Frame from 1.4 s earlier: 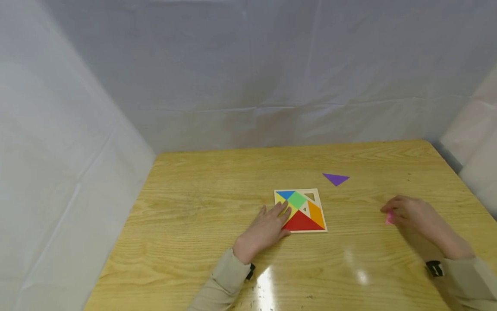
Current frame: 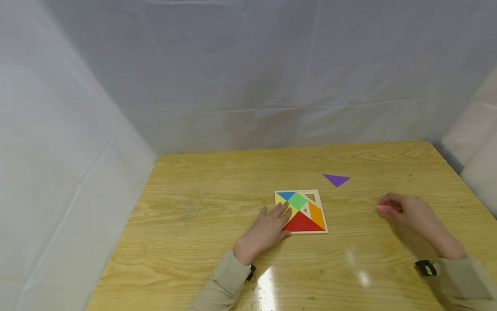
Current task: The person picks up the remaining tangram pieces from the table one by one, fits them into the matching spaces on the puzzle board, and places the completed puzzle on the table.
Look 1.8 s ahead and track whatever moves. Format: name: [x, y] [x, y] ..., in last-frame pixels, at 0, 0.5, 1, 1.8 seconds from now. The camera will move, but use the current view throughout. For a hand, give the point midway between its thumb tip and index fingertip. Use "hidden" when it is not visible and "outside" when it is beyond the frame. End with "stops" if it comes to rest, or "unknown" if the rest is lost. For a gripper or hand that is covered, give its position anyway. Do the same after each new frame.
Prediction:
small pink triangle tangram piece: [384, 208] [375, 206] [362, 205] [341, 204]
right hand: [367, 207] [358, 199] [348, 196] [330, 196]

